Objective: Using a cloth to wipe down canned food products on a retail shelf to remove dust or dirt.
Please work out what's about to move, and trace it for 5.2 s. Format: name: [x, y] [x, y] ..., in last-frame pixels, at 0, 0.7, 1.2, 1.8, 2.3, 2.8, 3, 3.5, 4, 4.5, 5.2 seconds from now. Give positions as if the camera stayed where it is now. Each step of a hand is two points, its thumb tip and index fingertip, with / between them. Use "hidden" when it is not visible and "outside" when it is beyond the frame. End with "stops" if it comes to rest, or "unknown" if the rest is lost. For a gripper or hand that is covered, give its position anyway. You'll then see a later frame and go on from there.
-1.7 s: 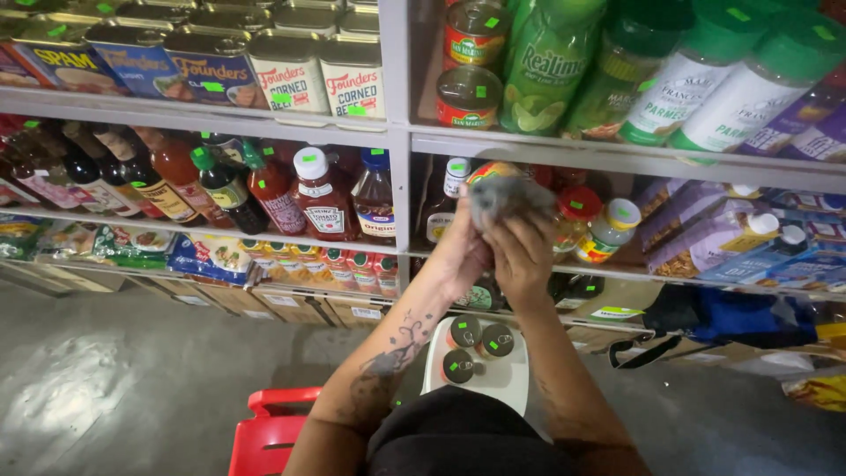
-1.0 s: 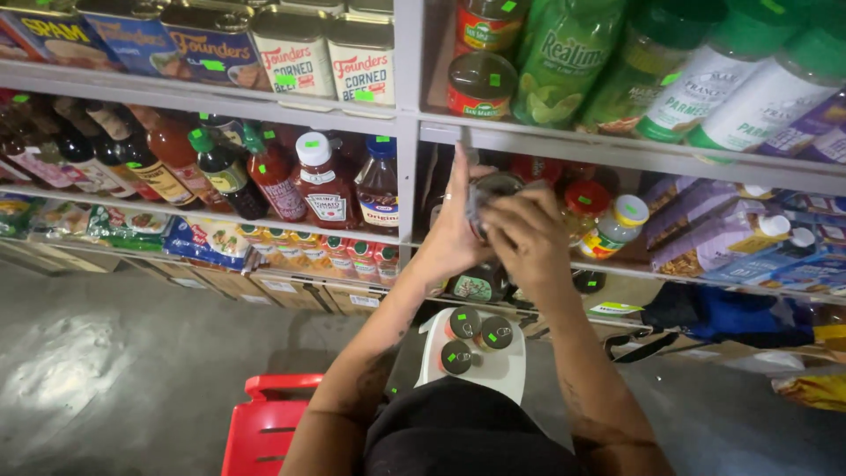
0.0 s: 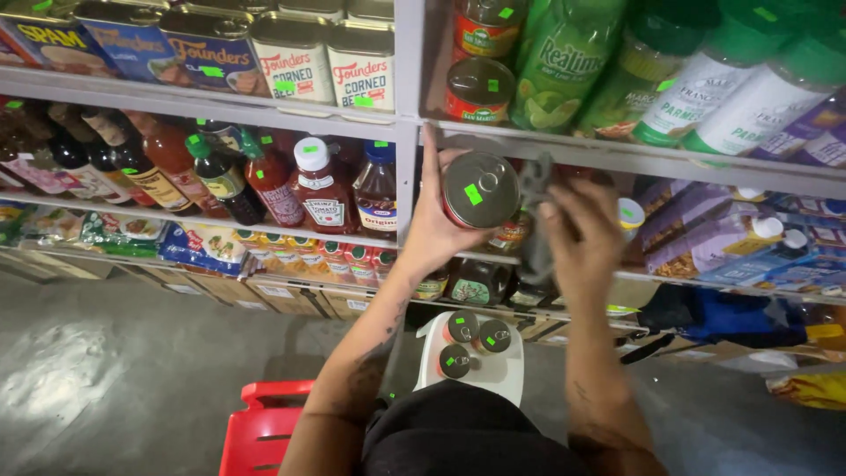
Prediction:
gray cleaning cloth: [535, 218] [510, 180] [541, 147] [530, 265] [482, 143] [484, 187] [494, 164] [511, 269] [520, 254] [501, 232] [482, 139]
red-orange San Marcos can: [478, 192] [485, 200] [515, 190] [528, 189] [470, 186] [468, 187] [477, 201] [493, 218] [492, 213] [487, 178] outside
left hand: [500, 233]/[424, 130] [471, 189]/[455, 149] [500, 192]/[462, 138] [541, 249]/[492, 115] [417, 147]/[481, 158] [434, 156]/[472, 162] [457, 166]/[480, 180] [467, 171]/[484, 186] [479, 186]/[486, 180] [461, 158]/[457, 141] outside
right hand: [547, 207]/[553, 189] [500, 224]/[501, 207] [568, 169]/[553, 162] [554, 187]/[578, 160] [488, 175]/[480, 143] [507, 221]/[506, 176] [495, 189]/[495, 170] [538, 181]/[532, 175] [561, 194]/[553, 187] [471, 228]/[495, 179] [485, 74]/outside

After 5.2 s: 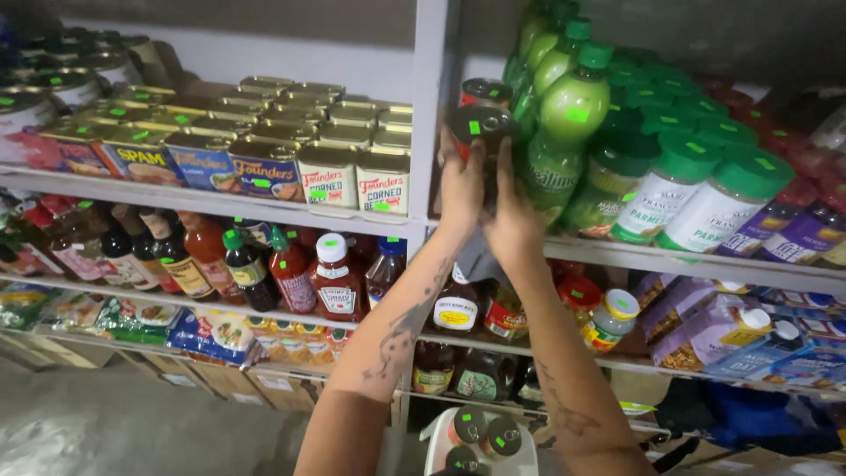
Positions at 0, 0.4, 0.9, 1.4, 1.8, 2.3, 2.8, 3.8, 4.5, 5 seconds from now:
gray cleaning cloth: [478, 258] [475, 232] [476, 230] [475, 263] [534, 425] outside [473, 452] [497, 356] [531, 333] [521, 322]
red-orange San Marcos can: [480, 135] [488, 112] [495, 120] [481, 149] stops
red-orange San Marcos can: [468, 424] [468, 424] [468, 424] [468, 424] [468, 424] [468, 424] [529, 342] [492, 319] [488, 345] [489, 328]
left hand: [476, 138]/[440, 121] [472, 111]/[453, 100] [462, 126]/[462, 113] [484, 157]/[457, 138] [490, 371]/[505, 361] [458, 464]/[460, 408] [464, 451]/[466, 409] [458, 299]/[486, 299] [440, 299]/[462, 286] [439, 290]/[468, 272]
right hand: [480, 205]/[504, 146] [479, 192]/[495, 150] [477, 184]/[498, 149] [480, 208]/[484, 197] [513, 384]/[509, 367] [479, 451]/[497, 436] [478, 404]/[490, 403] [490, 376]/[482, 367] [547, 311]/[542, 298] [545, 267]/[561, 260]

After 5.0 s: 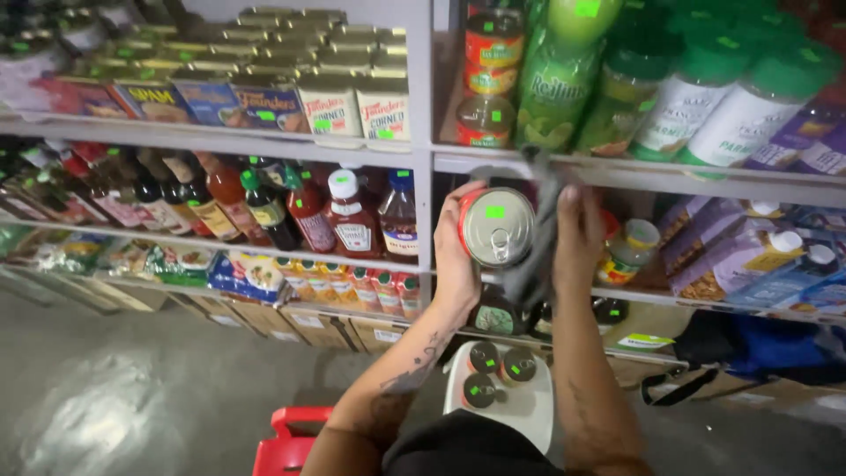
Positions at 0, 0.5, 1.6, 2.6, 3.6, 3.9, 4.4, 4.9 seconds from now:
gray cleaning cloth: [537, 238] [557, 227] [495, 193] [487, 193] [542, 252] [551, 225] [531, 238] [546, 218]
red-orange San Marcos can: [496, 226] [484, 223] [482, 213] [469, 202] [515, 181] [499, 188] [492, 192] [478, 185]
left hand: [449, 202]/[479, 183] [460, 188]/[485, 203] [482, 181]/[475, 167] [459, 167]/[484, 183] [502, 200]/[480, 147] [519, 232]/[490, 150] [505, 238]/[491, 157] [494, 227]/[470, 157]
right hand: [562, 177]/[581, 172] [606, 184]/[590, 195] [493, 228]/[492, 196] [479, 221]/[476, 215] [528, 188]/[552, 168] [561, 197]/[573, 193] [530, 245]/[499, 225] [536, 228]/[538, 196]

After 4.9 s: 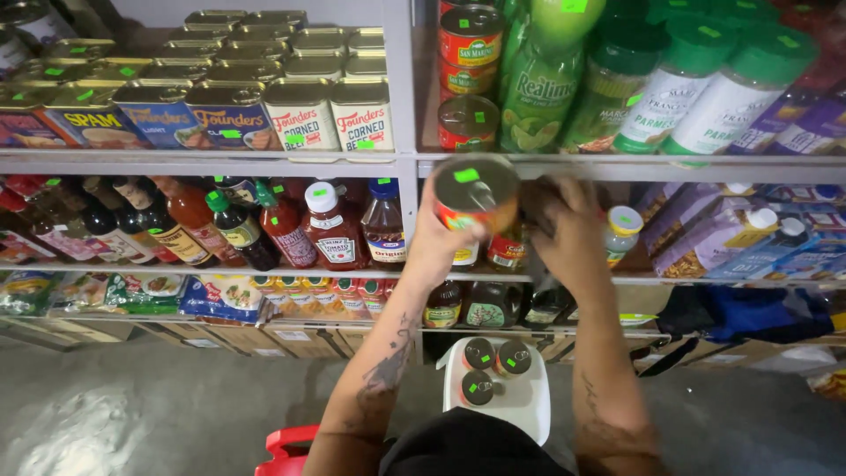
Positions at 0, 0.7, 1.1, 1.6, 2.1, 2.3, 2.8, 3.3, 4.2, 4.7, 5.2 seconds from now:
gray cleaning cloth: [539, 218] [518, 178] [490, 181] [501, 252] [523, 246] [483, 214] [489, 210] [476, 246] [512, 207] [537, 238] [523, 238]
red-orange San Marcos can: [475, 193] [480, 193] [474, 207] [481, 199] [483, 208] [478, 220] [474, 211] [459, 207] [497, 220] [501, 221] [499, 212]
left hand: [492, 234]/[460, 162] [480, 190]/[468, 167] [476, 178]/[470, 178] [433, 188]/[496, 187] [511, 251]/[475, 158] [508, 265]/[482, 183] [494, 250]/[472, 169] [486, 235]/[451, 176] [500, 213]/[511, 222] [529, 268]/[493, 179] [499, 216]/[498, 184]
right hand: [529, 229]/[530, 197] [507, 220]/[527, 184] [494, 220]/[491, 190] [511, 213]/[523, 177] [525, 235]/[518, 200] [503, 230]/[486, 219] [505, 230]/[493, 217] [504, 229]/[492, 185] [537, 196]/[566, 183] [544, 176]/[539, 170] [543, 232]/[556, 211]

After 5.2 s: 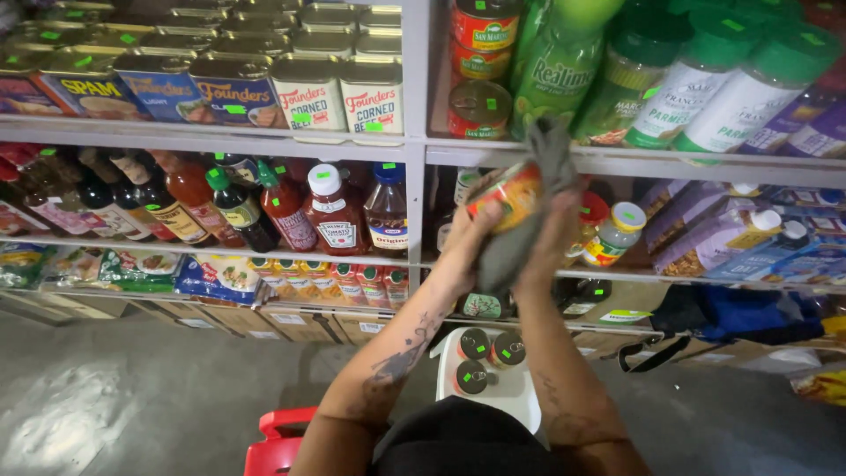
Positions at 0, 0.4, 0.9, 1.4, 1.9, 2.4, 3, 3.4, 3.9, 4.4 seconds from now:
gray cleaning cloth: [529, 225] [537, 249] [521, 214] [520, 215] [515, 249] [521, 174] [512, 71] [520, 65] [506, 70] [505, 66]
red-orange San Marcos can: [506, 197] [502, 188] [491, 211] [483, 195] [495, 181] [504, 65] [481, 72] stops
left hand: [508, 200]/[505, 168] [514, 244]/[471, 135] [518, 259]/[498, 165] [471, 195]/[457, 176] [490, 186]/[471, 146] [507, 96]/[467, 34] [475, 98]/[470, 96] [477, 76]/[475, 59] [498, 124]/[472, 89] [493, 121]/[441, 48]
right hand: [549, 219]/[563, 198] [546, 191]/[548, 164] [512, 201]/[512, 200] [531, 207]/[524, 185] [529, 212]/[561, 172] [530, 115]/[539, 74] [506, 89]/[507, 84] [517, 84]/[511, 83] [507, 89]/[498, 89] [518, 86]/[503, 95]

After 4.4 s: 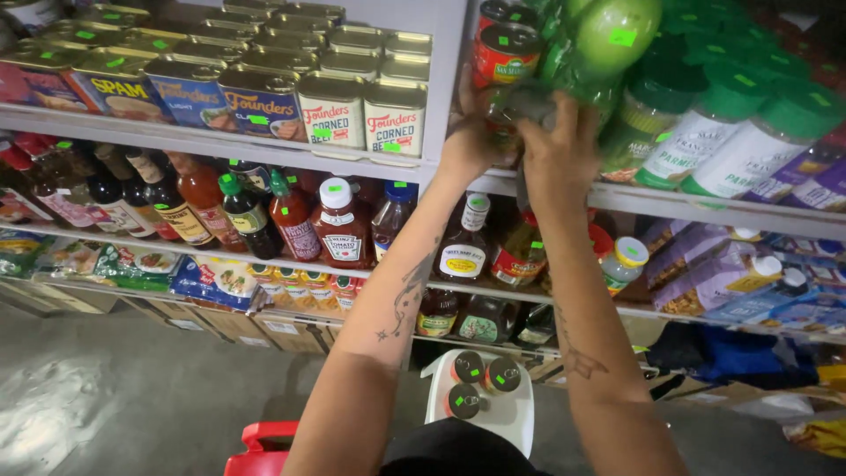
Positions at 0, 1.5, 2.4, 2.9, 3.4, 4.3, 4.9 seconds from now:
gray cleaning cloth: [529, 106] [540, 141] [542, 137] [566, 299] [498, 415] [522, 340] [455, 278]
red-orange San Marcos can: [463, 401] [463, 401] [463, 401] [463, 401] [454, 398] [487, 326] [464, 250]
left hand: [509, 154]/[464, 80] [505, 78]/[494, 54] [507, 70]/[474, 42] [510, 254]/[506, 257] [478, 380]/[472, 361] [465, 301]/[496, 303] [436, 229]/[468, 218]
right hand: [540, 126]/[525, 133] [534, 163]/[537, 136] [533, 166]/[538, 149] [572, 285]/[578, 274] [514, 394]/[517, 390] [519, 318]/[529, 311] [461, 292]/[446, 284]

